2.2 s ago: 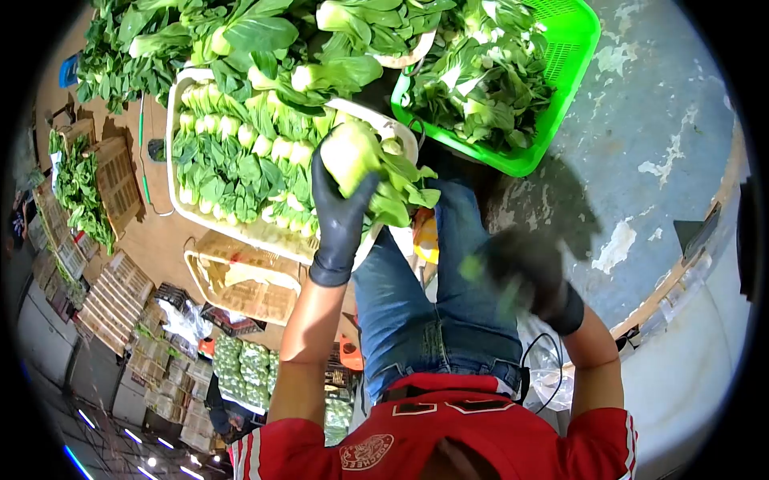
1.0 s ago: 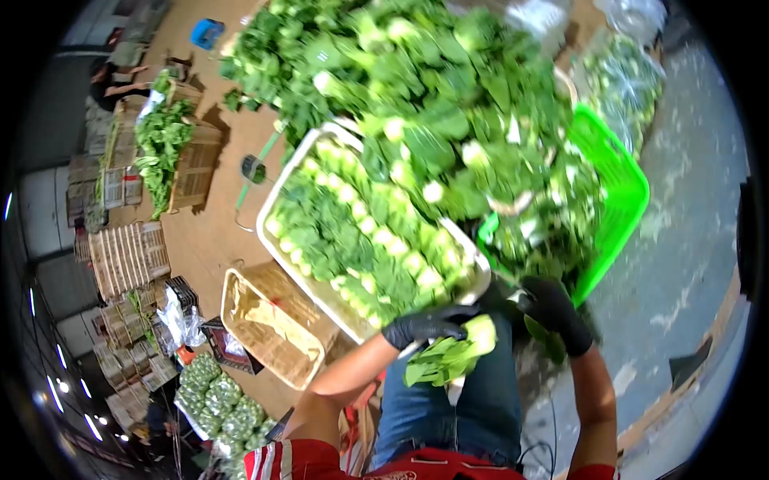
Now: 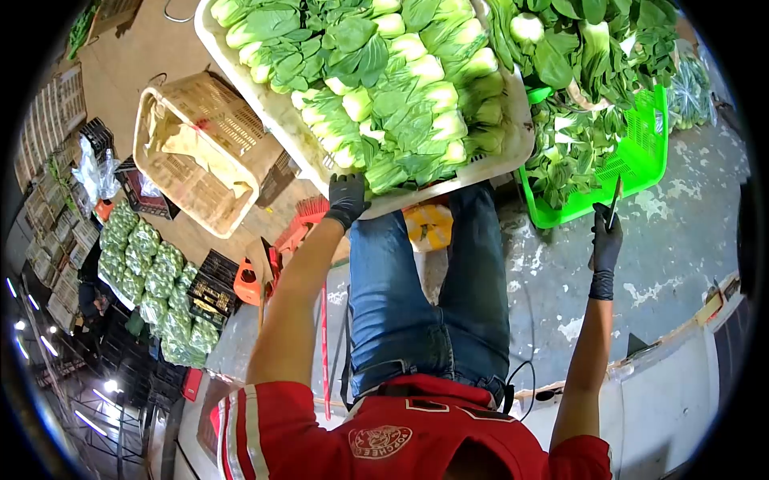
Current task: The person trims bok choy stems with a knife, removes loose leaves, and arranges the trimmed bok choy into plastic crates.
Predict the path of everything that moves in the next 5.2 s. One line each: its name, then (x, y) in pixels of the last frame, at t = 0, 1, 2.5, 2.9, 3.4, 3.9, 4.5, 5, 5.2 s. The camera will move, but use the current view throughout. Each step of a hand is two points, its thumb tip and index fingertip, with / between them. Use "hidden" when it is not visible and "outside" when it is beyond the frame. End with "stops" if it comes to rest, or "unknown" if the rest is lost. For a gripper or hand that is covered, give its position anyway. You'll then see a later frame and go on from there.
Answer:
knife: (615, 202) (607, 281) (644, 224) (642, 220) (601, 240) (631, 263) hidden hidden hidden
bok choy head: hidden hidden hidden hidden hidden (571, 232) (618, 255) (618, 224) (589, 80)
left hand: (367, 203)/(358, 180) (586, 282)/(603, 222) unknown
right hand: (600, 215)/(600, 205) (596, 275)/(606, 271) (632, 237)/(633, 239) (626, 230)/(629, 225) (591, 245)/(589, 241) (596, 270)/(620, 240) (631, 257)/(646, 235) (631, 233)/(638, 226) (620, 238)/(617, 237)

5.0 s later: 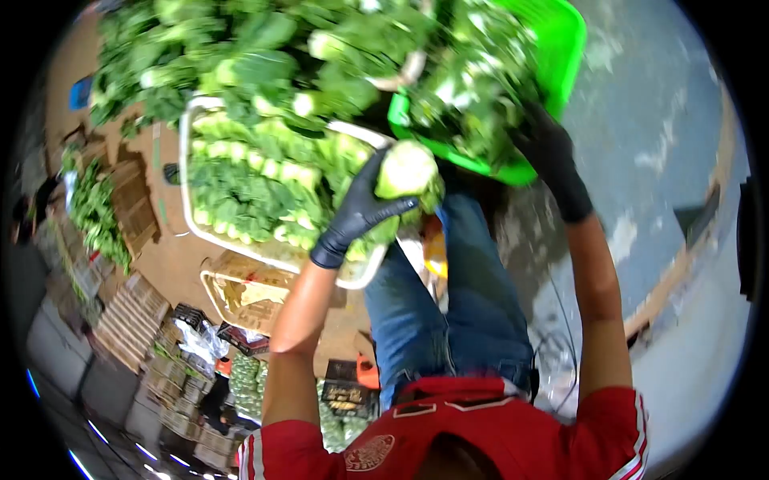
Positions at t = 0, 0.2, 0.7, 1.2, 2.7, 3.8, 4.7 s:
knife: hidden hidden (525, 132) (503, 167) (373, 187) (362, 164) (362, 164)
bok choy head: (406, 175) (268, 155) hidden hidden hidden hidden hidden
bok choy head: hidden hidden hidden (300, 196) (297, 284) (300, 315) (261, 316)
bok choy head: hidden hidden hidden hidden (324, 208) (297, 250) (283, 309)
left hand: (412, 197)/(392, 147) (214, 146)/(238, 124) (234, 174)/(230, 169) (312, 197)/(288, 189) (279, 279)/(290, 267) (307, 325)/(291, 297) (262, 326)/(271, 302)
right hand: (514, 131)/(521, 113) (533, 140)/(538, 139) (512, 152)/(518, 151) (485, 178)/(493, 177) (370, 209)/(375, 198) (305, 259)/(298, 229) (372, 203)/(370, 200)

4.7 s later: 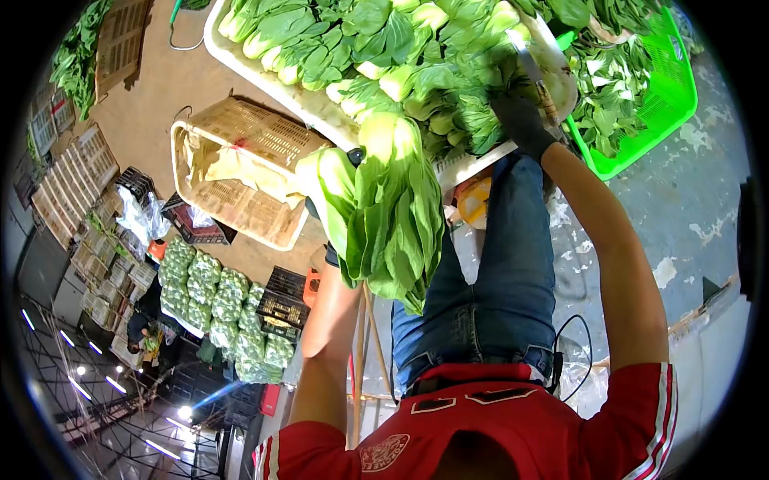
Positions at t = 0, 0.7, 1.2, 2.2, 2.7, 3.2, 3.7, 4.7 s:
bok choy head: (332, 198) (428, 240) (445, 251) (458, 243) (494, 348) (475, 276) (462, 162) (463, 123)
bok choy head: (394, 198) (417, 178) (442, 194) (437, 170) (484, 298) (445, 222) (428, 131) (396, 114)
bok choy head: hidden hidden hidden (693, 129) (509, 254) (519, 201) (492, 133) (474, 113)
left hand: (335, 220)/(357, 177) (413, 263)/(431, 208) (434, 268)/(453, 222) (453, 282)/(461, 217) (475, 349)/(496, 317) (455, 318)/(462, 238) (462, 174)/(444, 131) (400, 121)/(380, 103)
right hand: (501, 112)/(497, 108) (454, 196)/(424, 147) (510, 123)/(498, 102) (656, 169)/(664, 120) (518, 281)/(502, 226) (510, 232)/(504, 160) (489, 131)/(488, 104) (436, 32)/(411, 9)

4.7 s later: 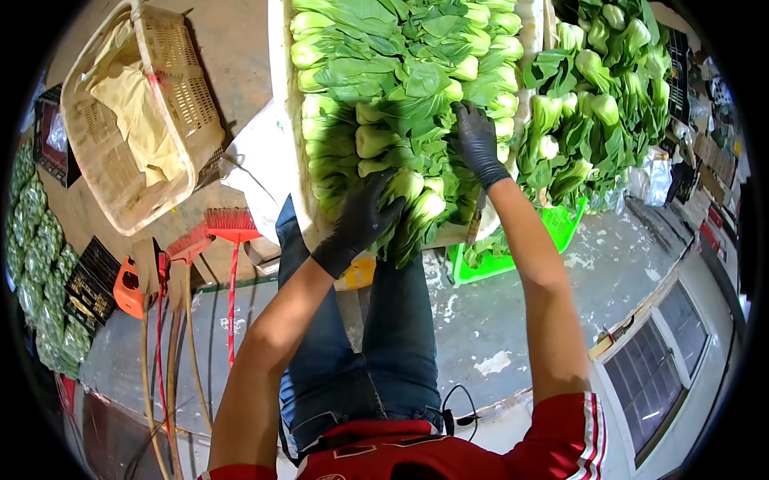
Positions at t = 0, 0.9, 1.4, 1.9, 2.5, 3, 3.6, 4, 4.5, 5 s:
bok choy head: (421, 218) (402, 209) (402, 209) (402, 209) (410, 191) (405, 191) (401, 196) (436, 228) hidden hidden
bok choy head: (434, 190) (434, 190) (434, 190) (434, 190) (428, 204) (423, 202) (413, 204) (450, 235) hidden hidden
bok choy head: hidden (567, 266) (586, 308) (500, 282) (439, 224) (427, 224) (424, 220) (457, 264) hidden hidden
left hand: (399, 200)/(393, 170) (562, 313)/(563, 279) (570, 316)/(598, 288) (505, 299)/(500, 262) (425, 222)/(410, 183) (404, 207)/(391, 184) (400, 209)/(395, 183) (438, 248)/(440, 220) unknown
right hand: (454, 135)/(459, 105) (560, 297)/(569, 288) (631, 330)/(646, 318) (510, 292)/(504, 264) (434, 228)/(451, 203) (424, 213)/(441, 181) (436, 203)/(449, 184) (471, 246)/(479, 222) unknown

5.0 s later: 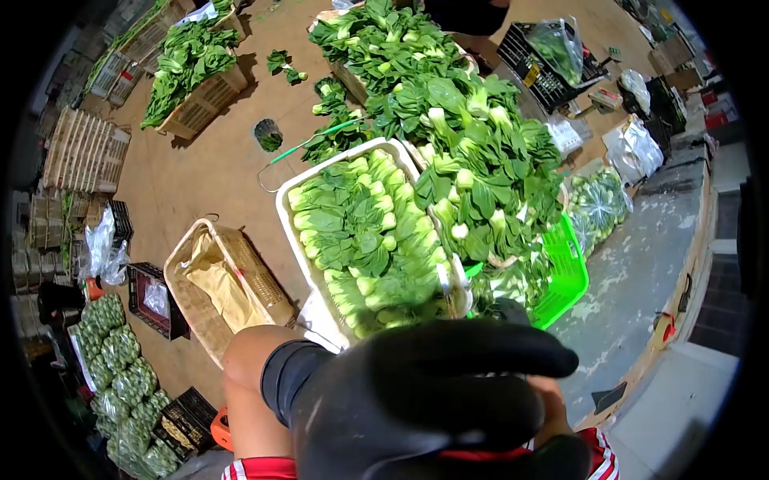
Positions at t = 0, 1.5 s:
left hand: (521, 414)/(552, 390) (377, 369)/(368, 360)
right hand: (501, 304)/(496, 302) (521, 344)/(518, 344)

